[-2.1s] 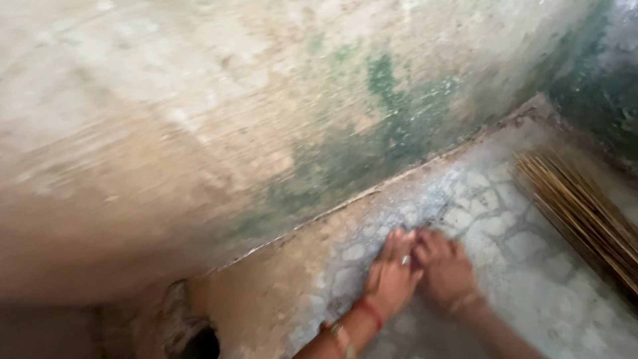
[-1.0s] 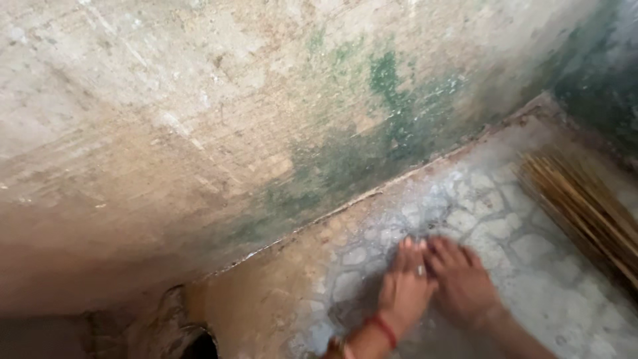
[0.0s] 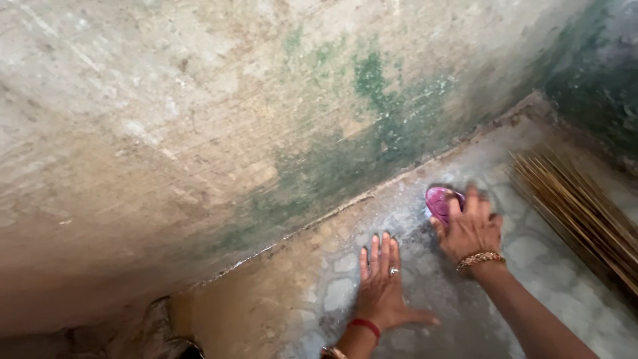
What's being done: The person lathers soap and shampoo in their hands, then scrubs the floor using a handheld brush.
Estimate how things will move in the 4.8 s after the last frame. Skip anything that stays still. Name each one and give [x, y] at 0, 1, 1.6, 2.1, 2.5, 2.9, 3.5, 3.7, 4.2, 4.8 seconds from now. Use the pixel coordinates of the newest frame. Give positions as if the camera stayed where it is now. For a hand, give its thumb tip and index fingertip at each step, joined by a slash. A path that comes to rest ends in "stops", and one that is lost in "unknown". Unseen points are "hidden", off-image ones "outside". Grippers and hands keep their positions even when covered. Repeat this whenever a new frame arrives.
purple scrub brush: [445, 205] [420, 244] [452, 203] [416, 242] [411, 253] [413, 208] hidden hidden hidden hidden
left hand: [434, 325]/[389, 245] [441, 305]/[373, 237] [437, 307]/[369, 238] [436, 299]/[380, 236] [428, 284]/[378, 235] [415, 279]/[362, 241] [381, 242]/[379, 224] [375, 218]/[375, 202] [376, 268]/[374, 261] [394, 231]/[391, 215]
right hand: [432, 218]/[450, 193] [427, 254]/[427, 222] [443, 217]/[455, 198] [415, 266]/[410, 237] [410, 274]/[415, 255] [401, 233]/[409, 212] [392, 262]/[384, 235] [387, 240]/[379, 208] [381, 299]/[368, 297] [400, 262]/[395, 219]

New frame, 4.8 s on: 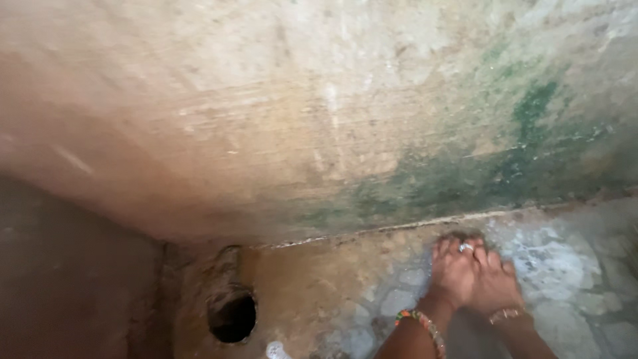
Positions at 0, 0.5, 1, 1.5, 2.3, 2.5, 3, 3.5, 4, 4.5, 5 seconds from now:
purple scrub brush: hidden hidden hidden hidden hidden [538, 277] [413, 238] [483, 218] [443, 223] [448, 223] [401, 229]
left hand: [477, 256]/[477, 239] [522, 318]/[521, 307] [560, 281]/[555, 272] [488, 320]/[487, 303] [489, 305]/[495, 290] [493, 333]/[480, 291] [397, 274]/[373, 255] [409, 279]/[391, 255] [409, 289]/[401, 262] stops
right hand: [466, 289]/[474, 246] [510, 348]/[505, 303] [535, 311]/[551, 277] [473, 343]/[469, 309] [478, 332]/[479, 305] [517, 289]/[538, 278] [408, 253]/[410, 234] [467, 234]/[478, 212] [432, 226]/[434, 221] [440, 227]/[439, 222] [394, 247]/[391, 223]

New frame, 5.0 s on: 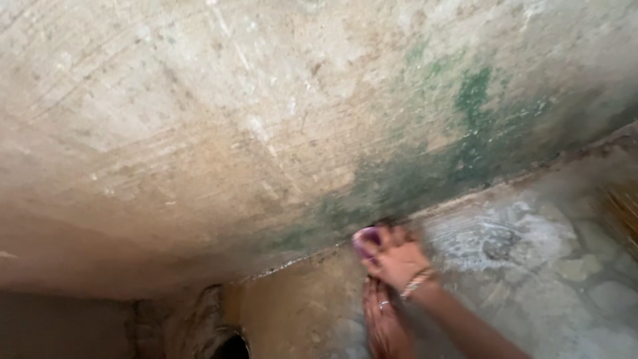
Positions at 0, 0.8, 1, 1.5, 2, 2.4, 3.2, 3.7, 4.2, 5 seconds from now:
purple scrub brush: [370, 243] [461, 215] [417, 231] [454, 246] [465, 268] [489, 223] [418, 225] [449, 250] [408, 229] [445, 213]
left hand: [391, 301]/[381, 278] [416, 304]/[407, 275] [416, 303]/[408, 271] [416, 293]/[407, 264] [409, 277]/[399, 250] [416, 283]/[405, 255] [410, 278]/[398, 256] [418, 264]/[389, 230] [388, 256]/[371, 232] [388, 256]/[375, 232]
right hand: [367, 264]/[358, 239] [444, 227]/[461, 217] [414, 248]/[415, 225] [440, 265]/[450, 239] [467, 284]/[477, 261] [462, 246]/[477, 228] [420, 243]/[421, 216] [444, 268]/[450, 240] [408, 252]/[405, 227] [428, 223]/[449, 199]

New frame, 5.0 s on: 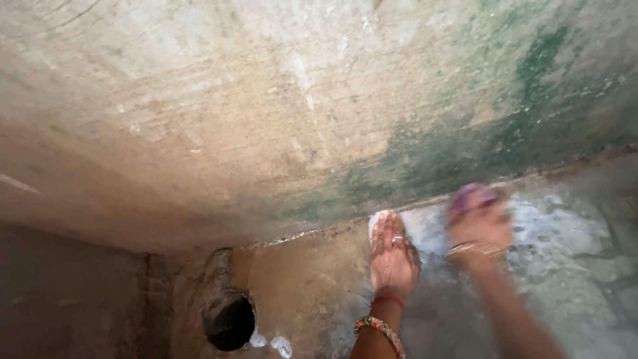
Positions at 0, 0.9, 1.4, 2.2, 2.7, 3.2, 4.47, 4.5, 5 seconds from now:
purple scrub brush: [471, 204] [549, 193] [440, 224] [601, 211] [573, 233] [499, 210] [608, 253] [607, 255] [612, 255]
left hand: [405, 241]/[393, 216] [422, 249]/[422, 221] [423, 245]/[422, 218] [424, 250]/[425, 220] [417, 247]/[420, 217] [421, 247]/[422, 217] [527, 297]/[522, 257] [533, 300]/[529, 258] [454, 246]/[409, 226]
right hand: [451, 213]/[476, 190] [524, 204]/[536, 188] [458, 235]/[466, 213] [564, 235]/[591, 219] [548, 252]/[560, 229] [490, 227]/[498, 208] [578, 263]/[617, 256] [578, 265]/[615, 253] [581, 267]/[620, 256]

